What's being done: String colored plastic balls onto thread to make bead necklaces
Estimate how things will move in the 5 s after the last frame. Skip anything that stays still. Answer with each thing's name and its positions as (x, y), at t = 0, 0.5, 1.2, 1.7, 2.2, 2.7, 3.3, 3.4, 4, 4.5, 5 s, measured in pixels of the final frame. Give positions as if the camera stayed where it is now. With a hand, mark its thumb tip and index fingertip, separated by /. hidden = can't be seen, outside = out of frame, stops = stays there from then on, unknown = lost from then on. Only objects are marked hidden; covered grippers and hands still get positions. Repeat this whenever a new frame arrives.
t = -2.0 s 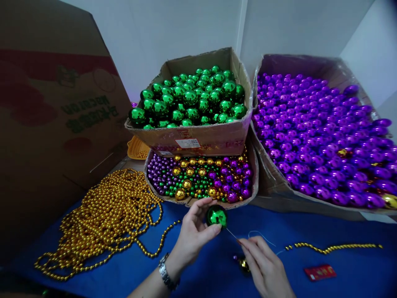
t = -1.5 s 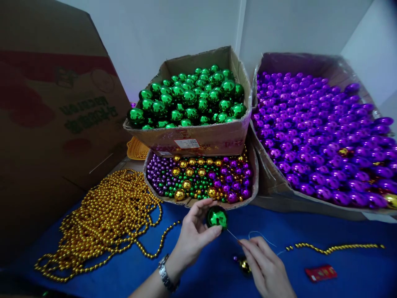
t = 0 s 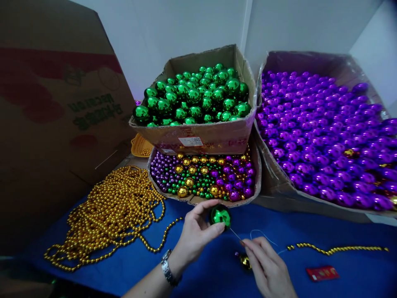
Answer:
large green ball: (220, 218) (220, 218) (242, 230) (242, 230) (240, 229) (240, 227) (235, 229) (234, 230) (231, 233) (229, 235) (240, 252)
threaded needle: (236, 234) (236, 235) (231, 214) (232, 215) (230, 214) (230, 209) (225, 215) (222, 215) (218, 217) (216, 220) hidden
small gold bead: hidden hidden hidden hidden hidden (219, 190) (215, 204) (214, 204) (209, 207) (208, 210) (234, 248)
left hand: (225, 226)/(219, 203) (225, 226)/(219, 203) (202, 186)/(205, 185) (202, 187)/(206, 189) (204, 189)/(207, 191) (217, 188)/(219, 186) (214, 200)/(218, 197) (213, 201)/(217, 197) (208, 202)/(211, 200) (208, 208)/(209, 204) (230, 240)/(231, 243)
right hand: (250, 253)/(240, 242) (250, 252)/(240, 243) (255, 249)/(248, 246) (257, 250)/(248, 247) (255, 249)/(246, 248) (254, 251)/(244, 245) (252, 253)/(242, 247) (252, 254)/(243, 252) (251, 255)/(241, 252) (248, 258)/(238, 253) (255, 259)/(245, 246)

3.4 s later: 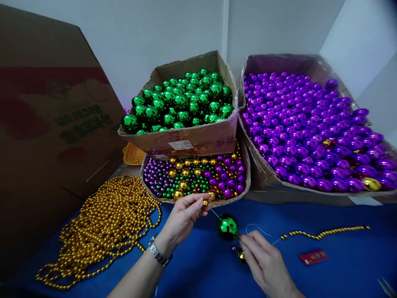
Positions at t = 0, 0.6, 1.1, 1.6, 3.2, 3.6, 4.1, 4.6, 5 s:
large green ball: (228, 227) (226, 230) (223, 231) (235, 246) (241, 232) (238, 237) stops
threaded needle: (216, 214) (212, 216) (210, 219) hidden hidden (281, 205) (246, 209) (235, 217) (233, 219)
small gold bead: (205, 203) (201, 206) (200, 209) (228, 243) (237, 242) (240, 253) stops
medium purple ball: hidden hidden hidden hidden hidden hidden (219, 193) (211, 202) (209, 202)
left hand: (204, 200)/(209, 197) (200, 202)/(203, 200) (200, 207)/(201, 203) (223, 236)/(225, 239) (241, 248)/(247, 223) (233, 193)/(231, 188) (223, 194)/(224, 187) (214, 203)/(217, 192) (216, 208)/(214, 196)
right hand: (245, 247)/(237, 246) (244, 248)/(235, 246) (242, 251)/(233, 248) (250, 252)/(241, 241) (368, 257)/(352, 256) (283, 236)/(270, 231) (266, 240)/(256, 229) (262, 245)/(251, 234) (266, 244)/(253, 230)

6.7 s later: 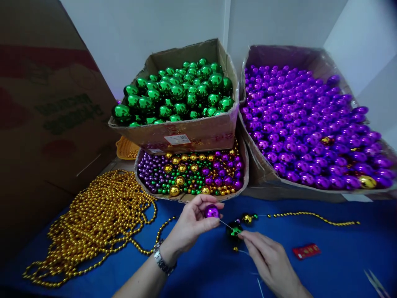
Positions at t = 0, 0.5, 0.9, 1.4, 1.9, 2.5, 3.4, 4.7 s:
threaded needle: (228, 226) (231, 230) (221, 212) (223, 207) (221, 210) (222, 204) (218, 209) (224, 217)
medium purple ball: (212, 213) (216, 220) (235, 226) (238, 223) (234, 224) (238, 221) (234, 226) (239, 231)
small green bead: hidden hidden hidden (207, 184) (209, 197) (229, 212) (224, 215) (229, 222)
medium gold ball: hidden hidden hidden hidden hidden hidden (206, 193) (212, 206)
left hand: (221, 221)/(216, 202) (227, 232)/(222, 211) (201, 185)/(204, 181) (205, 184)/(209, 180) (207, 196)/(209, 193) (215, 195)/(213, 189) (201, 186)/(206, 183) (212, 208)/(213, 197)
right hand: (248, 243)/(237, 235) (244, 245)/(234, 237) (249, 242)/(240, 235) (251, 242)/(242, 234) (250, 242)/(240, 233) (252, 239)/(243, 232) (249, 242)/(240, 233) (248, 241)/(246, 229)

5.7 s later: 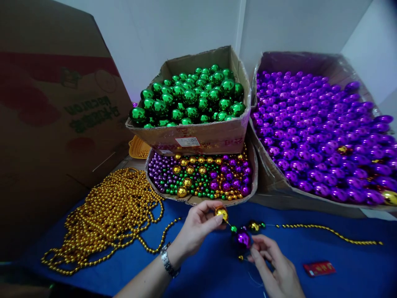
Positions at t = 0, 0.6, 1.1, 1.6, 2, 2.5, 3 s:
threaded needle: (229, 223) (226, 203) (224, 204) (221, 204) (219, 208) (214, 212) hidden
medium purple ball: (243, 239) (248, 238) (248, 239) (245, 238) (245, 240) (243, 247) (238, 272)
small green bead: (234, 229) (240, 225) (240, 226) (237, 224) (236, 228) (232, 234) (230, 262)
medium gold ball: (221, 214) (232, 213) (231, 214) (227, 212) (226, 216) (222, 222) (223, 252)
small purple bead: hidden hidden hidden (214, 196) (214, 201) (210, 207) (217, 244)
left hand: (223, 217)/(224, 206) (204, 188)/(207, 188) (205, 186)/(208, 188) (212, 193)/(216, 191) (213, 200)/(215, 197) (210, 205)/(211, 202) (217, 243)/(217, 241)
right hand: (252, 253)/(250, 240) (257, 245)/(256, 238) (259, 247)/(256, 239) (256, 248)/(254, 237) (255, 252)/(253, 241) (256, 259)/(252, 248) (248, 276)/(242, 265)

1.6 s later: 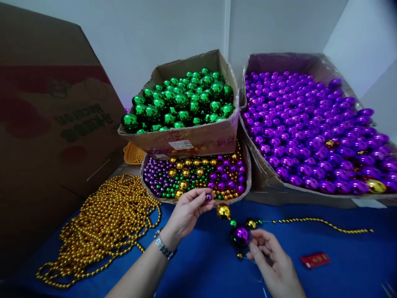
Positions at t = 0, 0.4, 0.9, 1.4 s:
threaded needle: (216, 204) (215, 209) (210, 213) hidden
medium purple ball: (242, 236) (242, 238) (240, 245) (237, 271)
small green bead: (233, 223) (232, 227) (229, 233) (228, 261)
medium gold ball: (223, 212) (222, 216) (218, 222) (220, 252)
small purple bead: (208, 197) (209, 202) (205, 208) (214, 244)
left hand: (206, 194)/(211, 192) (208, 201)/(210, 197) (204, 206)/(205, 203) (213, 243)/(214, 241)
right hand: (252, 245)/(250, 235) (252, 249)/(249, 239) (252, 256)/(248, 246) (247, 274)/(240, 263)

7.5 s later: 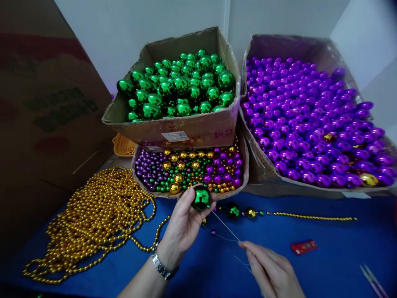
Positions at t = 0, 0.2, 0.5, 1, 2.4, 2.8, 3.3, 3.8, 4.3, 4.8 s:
threaded needle: (226, 226) (225, 225) (225, 224) (234, 231) (226, 208) (226, 208) (225, 207) stops
large green ball: (201, 198) (200, 198) (205, 199) (218, 216) (240, 225) (240, 224) (239, 224) (241, 220) stops
left hand: (194, 190)/(201, 187) (195, 190)/(201, 187) (202, 195)/(205, 187) (222, 224)/(218, 200) (206, 191)/(206, 189) (210, 188)/(209, 188) (209, 183)/(212, 182) (217, 185)/(221, 183) (218, 188)/(220, 186) (223, 197)/(217, 190)
right hand: (251, 258)/(240, 246) (251, 256)/(239, 244) (250, 253)/(238, 242) (247, 249)/(238, 239) (256, 248)/(247, 242) (256, 246)/(247, 242) (255, 246)/(246, 244) (257, 242)/(247, 237) stops

